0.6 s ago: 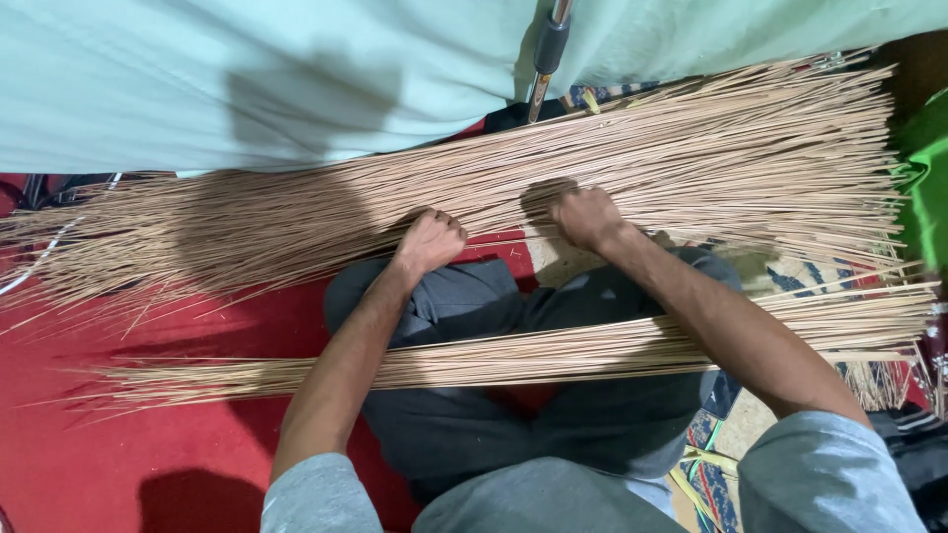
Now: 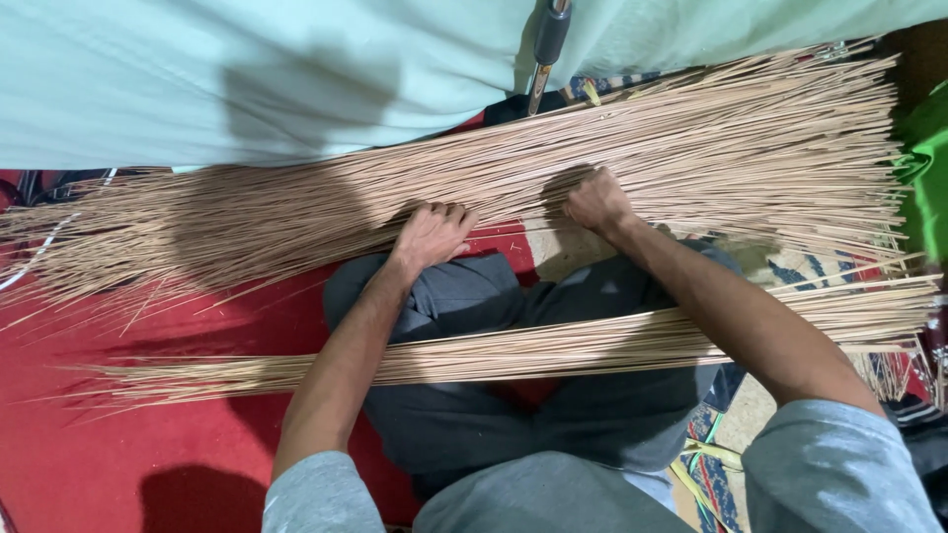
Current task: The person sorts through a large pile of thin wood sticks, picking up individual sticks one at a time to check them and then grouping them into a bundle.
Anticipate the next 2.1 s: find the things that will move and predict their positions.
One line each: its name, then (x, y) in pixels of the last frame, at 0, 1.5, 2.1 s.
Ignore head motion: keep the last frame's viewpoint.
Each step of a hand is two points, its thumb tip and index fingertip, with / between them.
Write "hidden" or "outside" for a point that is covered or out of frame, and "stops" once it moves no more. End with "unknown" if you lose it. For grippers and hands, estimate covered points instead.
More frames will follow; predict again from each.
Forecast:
left hand: (465, 245)/(467, 217) (473, 235)/(467, 211) (463, 225)/(460, 217)
right hand: (582, 212)/(596, 215) (600, 208)/(602, 218) (651, 188)/(658, 196)

